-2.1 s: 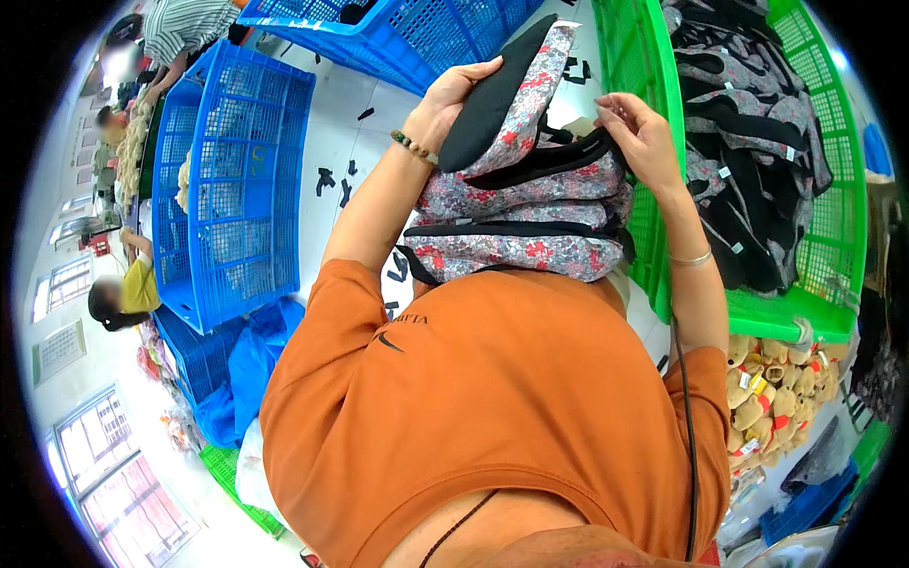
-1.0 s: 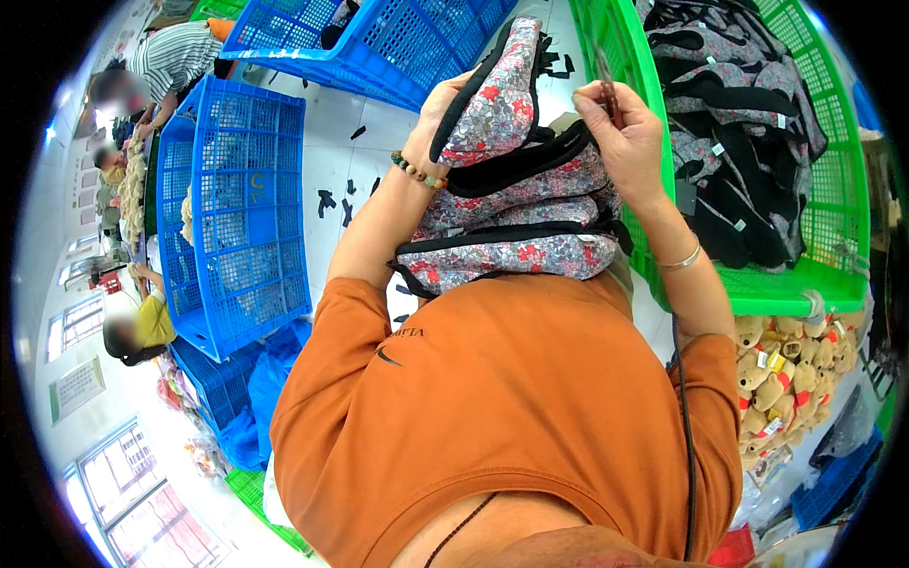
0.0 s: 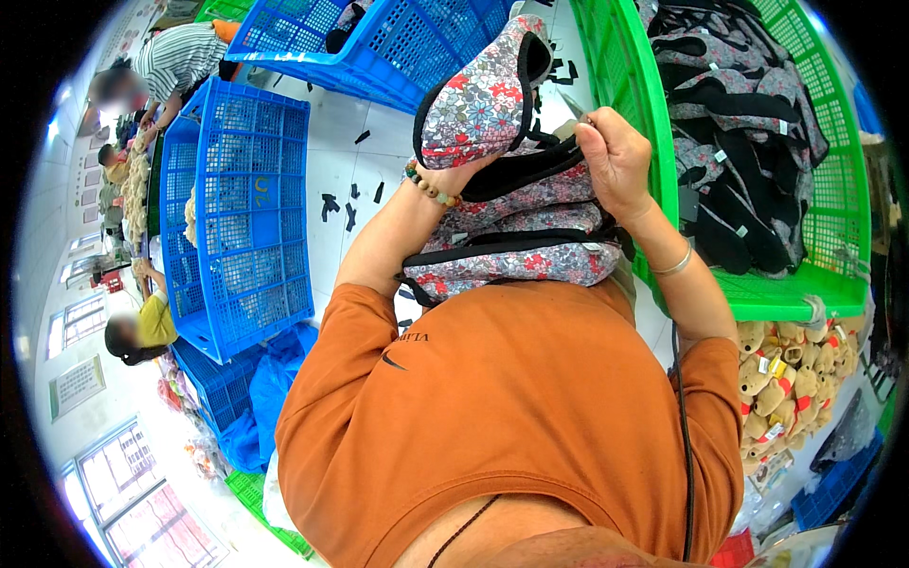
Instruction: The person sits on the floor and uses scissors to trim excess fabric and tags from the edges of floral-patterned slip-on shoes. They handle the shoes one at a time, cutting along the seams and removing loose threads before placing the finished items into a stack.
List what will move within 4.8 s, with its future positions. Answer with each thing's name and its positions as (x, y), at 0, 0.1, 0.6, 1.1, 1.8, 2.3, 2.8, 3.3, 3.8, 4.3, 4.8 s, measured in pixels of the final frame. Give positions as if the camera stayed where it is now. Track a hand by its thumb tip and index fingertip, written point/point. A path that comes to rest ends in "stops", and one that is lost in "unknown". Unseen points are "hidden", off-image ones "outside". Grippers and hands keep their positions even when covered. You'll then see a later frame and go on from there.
floral slip-on shoe: (483, 99) (480, 99) (498, 70) (560, 127) (577, 152) (557, 164) (512, 169) (482, 208) (474, 219) (475, 229) (476, 237)
small scissors: (579, 114) (586, 109) (621, 92) (649, 86) (593, 87) (576, 97) (637, 64) (580, 94) (579, 106) stops
left hand: (509, 104)/(510, 80) (510, 101)/(510, 75) (500, 94)/(470, 40) (574, 175)/(605, 164) (507, 112)/(473, 86) (534, 102)/(512, 77) (511, 76)/(531, 57) (521, 123)/(536, 121) (513, 138)/(531, 135) (527, 143)/(538, 141) (530, 149)/(545, 147)
right hand: (569, 126)/(584, 130) (576, 121)/(585, 125) (600, 103)/(597, 109) (632, 101)/(648, 81) (586, 95)/(600, 94) (575, 113)/(595, 125) (600, 78)/(622, 49) (573, 126)/(572, 123) (571, 137)/(562, 136) (570, 148)/(567, 145) (569, 161)/(562, 141)

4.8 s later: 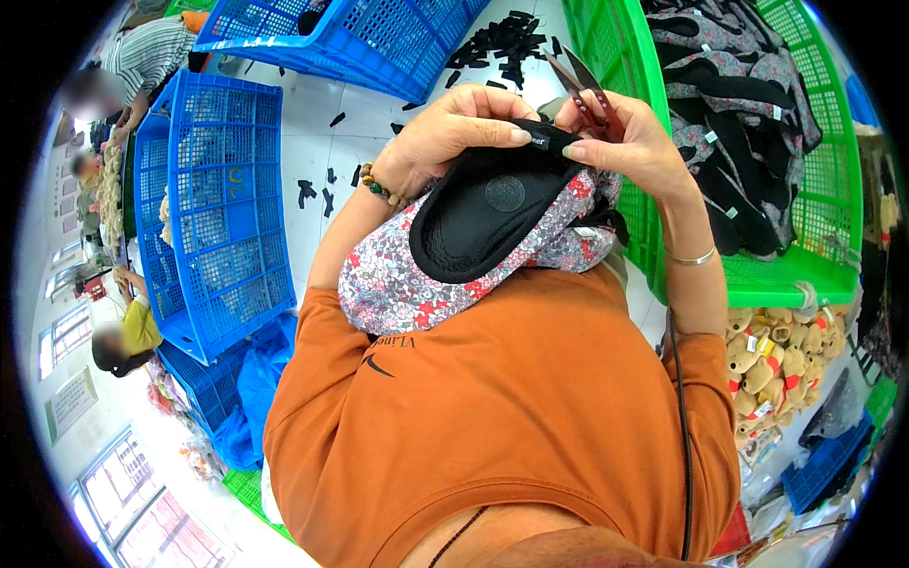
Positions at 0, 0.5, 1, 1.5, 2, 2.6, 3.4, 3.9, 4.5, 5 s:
floral slip-on shoe: (466, 230) (459, 244) (465, 238) (466, 237) (472, 239) (470, 244) (465, 239) (466, 245) (462, 251) (459, 251)
small scissors: (585, 92) (547, 135) (616, 87) (627, 83) (600, 142) (576, 120) (573, 93) (579, 112) (572, 151) (577, 150)
left hand: (525, 134)/(541, 132) (535, 142)/(537, 142) (535, 145)/(538, 142) (537, 146)/(540, 143) (539, 147)/(541, 144) (523, 155)/(548, 139) (535, 168)/(544, 161) (524, 172)/(526, 162) (521, 163)/(533, 164) (518, 157)/(531, 158)
right hand: (567, 148)/(559, 125) (566, 141)/(560, 125) (596, 107)/(601, 104) (598, 105)/(611, 103) (596, 160)/(643, 154) (571, 144)/(578, 137) (572, 117)/(567, 137) (565, 159)/(582, 133) (574, 165)/(615, 146) (577, 167)/(618, 148)

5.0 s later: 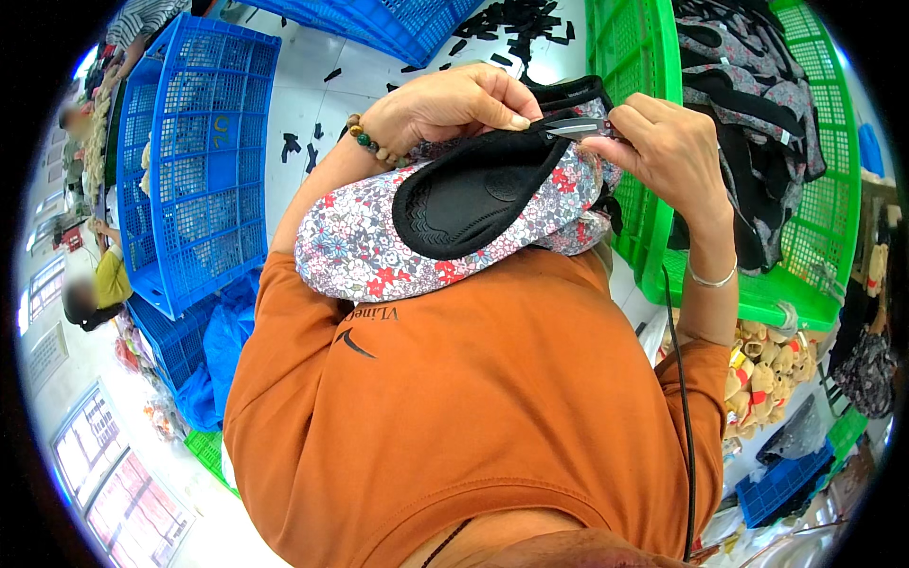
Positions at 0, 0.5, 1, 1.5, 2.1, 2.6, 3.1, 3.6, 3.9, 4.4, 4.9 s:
floral slip-on shoe: (447, 217) (447, 217) (448, 216) (452, 213) outside hidden hidden hidden hidden hidden hidden
floral slip-on shoe: (518, 114) (518, 114) (518, 114) (518, 114) (518, 114) (518, 114) (560, 92) (555, 110) (548, 109) (553, 115) (545, 99)
small scissors: (589, 129) (590, 132) (589, 133) (608, 95) (658, 77) (645, 75) (642, 73) (584, 114) (616, 102) (573, 97) (638, 61)
black fabric strip: hidden hidden hidden hidden hidden hidden (624, 125) (518, 133) (548, 133) (555, 107) (587, 42)
left hand: (526, 126)/(539, 130) (525, 123)/(538, 128) (527, 127)/(539, 132) (529, 129)/(542, 135) outside (522, 100)/(519, 86) (567, 109)/(593, 86) (523, 86)/(553, 85) (521, 89)/(556, 76) (545, 95)/(578, 76) (561, 85)/(567, 75)
right hand: (587, 147)/(632, 135) (588, 155)/(631, 140) (587, 152)/(632, 137) (601, 109)/(633, 113) (662, 78)/(655, 99) (653, 79)/(645, 105) (644, 85)/(630, 100) (566, 125)/(561, 132) (579, 126)/(585, 90) (580, 103)/(581, 82) (623, 84)/(633, 81)

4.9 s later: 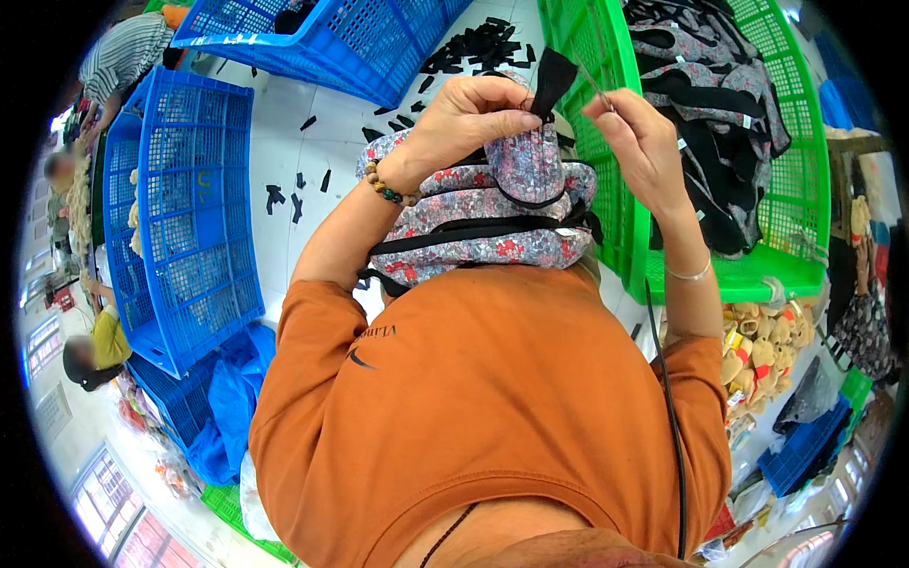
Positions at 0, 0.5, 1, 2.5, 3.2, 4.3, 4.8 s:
floral slip-on shoe: (523, 146) (535, 144) (536, 138) (530, 147) (535, 153) (540, 141) (546, 146)
small scissors: (599, 92) (596, 137) (603, 127) (603, 127) (633, 97) (626, 105) (596, 147)
black fabric strip: (552, 81) (570, 82) (575, 81) (611, 103) (591, 99) hidden hidden
left hand: (533, 126)/(538, 115) (548, 108)/(554, 104) (551, 99)/(559, 100) (577, 109)/(584, 115) (561, 100)/(566, 113) (546, 174)/(546, 152) (551, 149)/(560, 141)
right hand: (588, 117)/(597, 111) (598, 151)/(626, 137) (605, 144)/(630, 128) (601, 144)/(632, 131) (635, 116)/(621, 107) (615, 130)/(616, 118) (592, 165)/(625, 150)

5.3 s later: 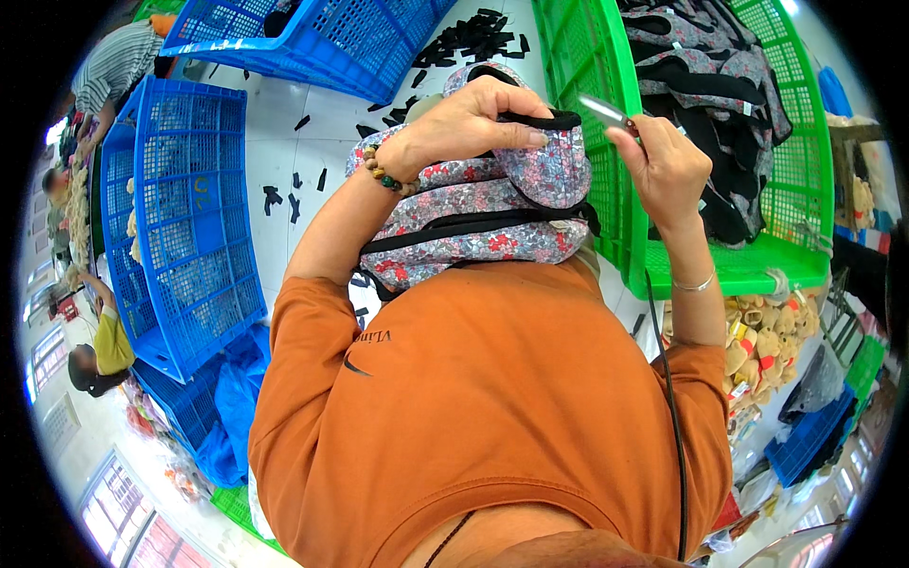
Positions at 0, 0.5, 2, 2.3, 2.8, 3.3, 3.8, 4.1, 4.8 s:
floral slip-on shoe: (531, 142) (544, 148) (535, 147) (525, 150) (515, 146) (500, 143) (468, 157) (471, 136) (534, 82)
small scissors: (614, 118) (604, 134) (598, 145) (573, 146) (591, 133) (601, 91) (501, 119) (512, 109) (500, 63)
left hand: (543, 146)/(554, 131) (538, 133)/(565, 97) (530, 140)/(550, 126) (525, 149)/(540, 131) (508, 177)/(511, 159) (496, 161)/(499, 143) (449, 185)/(450, 154) (437, 156)/(440, 140) (443, 94)/(449, 77)
right hand: (604, 133)/(635, 131) (597, 155)/(632, 146) (592, 165)/(622, 143) (572, 166)/(603, 139) (565, 139)/(567, 140) (577, 116)/(568, 106) (491, 166)/(494, 136) (492, 151)/(502, 130) (465, 91)/(474, 80)

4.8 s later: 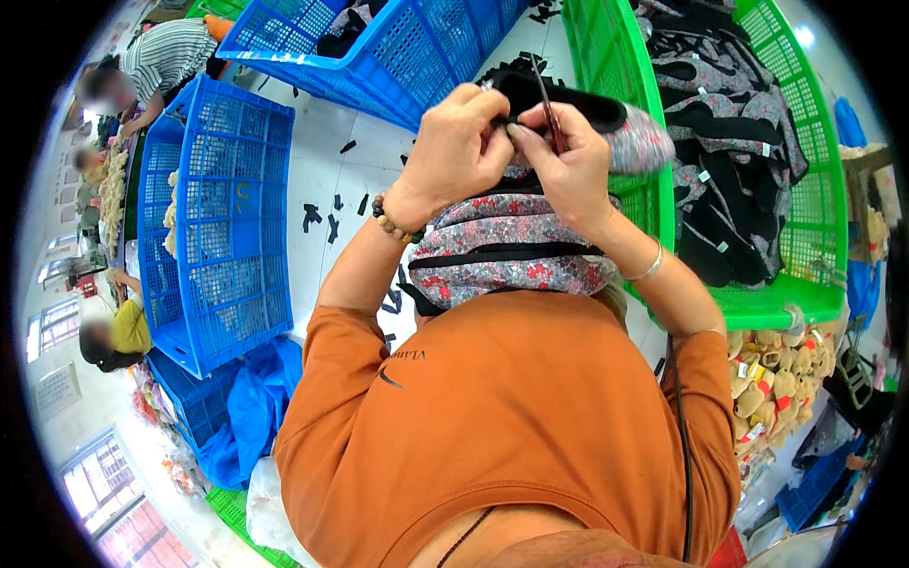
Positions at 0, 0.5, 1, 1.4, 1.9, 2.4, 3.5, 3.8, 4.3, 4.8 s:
floral slip-on shoe: (575, 125) (570, 126) (512, 90) (474, 190) (469, 213) stops
small scissors: (547, 106) (557, 73) (588, 44) (558, 122) (549, 129) (558, 152) (554, 158) (577, 142) (547, 121) (574, 164)
left hand: (498, 130)/(503, 115) (520, 102)/(536, 88) (491, 24)/(534, 2) (487, 146)/(504, 137) (494, 168)/(516, 150) (497, 154)/(511, 146) (506, 159)/(518, 149) stops
right hand: (517, 129)/(525, 120) (569, 81)/(573, 47) (584, 59)/(593, 33) (543, 150)/(547, 147) (538, 153)/(529, 158) (549, 170)/(572, 166) (549, 173)/(583, 174) (562, 155)/(592, 157) (539, 140)/(547, 133) (571, 175)/(592, 167)

